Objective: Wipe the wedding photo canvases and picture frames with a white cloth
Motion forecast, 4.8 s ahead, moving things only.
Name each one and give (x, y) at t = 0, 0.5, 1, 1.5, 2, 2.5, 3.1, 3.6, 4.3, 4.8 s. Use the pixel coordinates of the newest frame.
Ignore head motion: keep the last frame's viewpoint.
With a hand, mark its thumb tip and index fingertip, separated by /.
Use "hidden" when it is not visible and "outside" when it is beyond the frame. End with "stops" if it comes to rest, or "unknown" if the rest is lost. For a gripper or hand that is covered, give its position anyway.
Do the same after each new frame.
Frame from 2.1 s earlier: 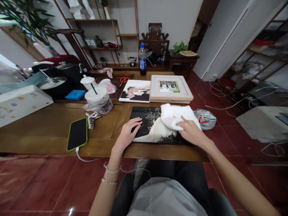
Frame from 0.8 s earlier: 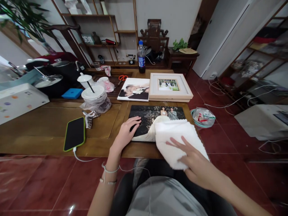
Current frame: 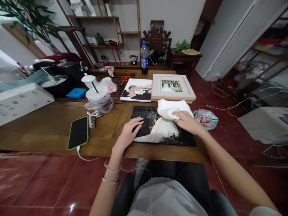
white cloth: (173, 110) (170, 134) (168, 109) (164, 138) (164, 107) (161, 141) (166, 118) (163, 139) (142, 107) (181, 110)
right hand: (178, 120)/(170, 118) (178, 156)/(164, 151) (170, 119)/(162, 116) (173, 162)/(159, 157) (164, 117)/(157, 115) (164, 165)/(152, 158) (158, 132)/(152, 126) (171, 162)/(157, 156) (141, 114)/(134, 112) (184, 116)/(178, 115)

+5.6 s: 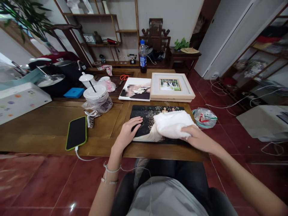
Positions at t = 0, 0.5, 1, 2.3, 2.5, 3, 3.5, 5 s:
white cloth: (174, 124) (178, 108) (176, 142) (172, 132) (173, 112) (172, 120) (168, 131) (163, 107)
right hand: (185, 136)/(179, 137) (183, 116)/(179, 117) (188, 169)/(174, 167) (185, 151)/(169, 150) (179, 126)/(167, 122) (179, 137)/(166, 133) (176, 151)/(160, 147) (163, 118)/(155, 113)

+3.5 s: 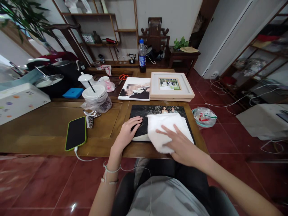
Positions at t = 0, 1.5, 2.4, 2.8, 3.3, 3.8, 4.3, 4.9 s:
white cloth: (168, 131) (163, 107) (168, 114) (165, 118) (173, 126) (173, 112) (157, 139) (158, 108)
right hand: (176, 150)/(160, 147) (163, 118)/(154, 112) (172, 128)/(161, 122) (161, 134)/(152, 129) (175, 149)/(162, 144) (166, 124)/(160, 118) (165, 161)/(152, 161) (157, 115)/(149, 111)

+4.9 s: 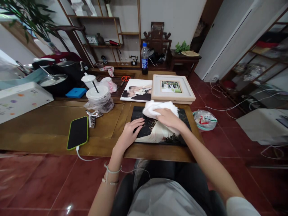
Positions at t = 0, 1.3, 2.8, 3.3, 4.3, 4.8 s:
white cloth: (159, 110) (177, 145) (172, 112) (175, 125) (169, 115) (167, 127)
right hand: (159, 116)/(151, 113) (194, 172)/(179, 169) (180, 120)/(174, 120) (188, 141)/(174, 136) (175, 127)/(166, 124) (179, 143)/(167, 138)

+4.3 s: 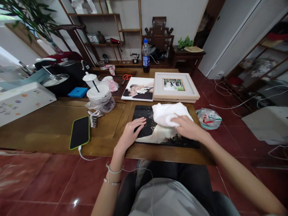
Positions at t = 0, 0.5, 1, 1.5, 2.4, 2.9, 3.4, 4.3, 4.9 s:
white cloth: (171, 114) (170, 127) (168, 115) (169, 130) (166, 143) (164, 107) (171, 141) (158, 140) (157, 110)
left hand: (144, 126)/(148, 124) (144, 126)/(148, 124) (144, 126)/(148, 124) (144, 126)/(148, 124) (144, 126)/(148, 125) (144, 126)/(148, 125) (144, 126)/(148, 124) (140, 124)/(144, 114) (143, 126)/(148, 123)
right hand: (178, 127)/(168, 123) (182, 143)/(170, 139) (171, 134)/(160, 130) (177, 150)/(163, 147) (178, 168)/(165, 166) (162, 117)/(156, 112) (180, 165)/(164, 162) (161, 166)/(152, 162) (151, 116)/(146, 114)

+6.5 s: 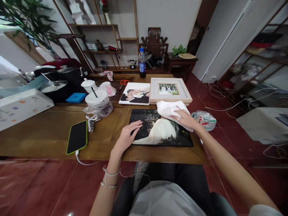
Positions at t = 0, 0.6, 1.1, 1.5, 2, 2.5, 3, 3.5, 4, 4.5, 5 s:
white cloth: (172, 110) (170, 126) (170, 112) (167, 140) (165, 110) (164, 140) (163, 110) (161, 139) (165, 111) (160, 140) (168, 111)
right hand: (172, 117)/(169, 114) (173, 142)/(169, 142) (168, 121)/(165, 119) (172, 159)/(165, 158) (163, 116)/(161, 113) (170, 162)/(163, 160) (161, 116)/(158, 114) (166, 160)/(155, 157) (163, 119)/(160, 117) (166, 163)/(156, 162) (164, 121)/(160, 118)

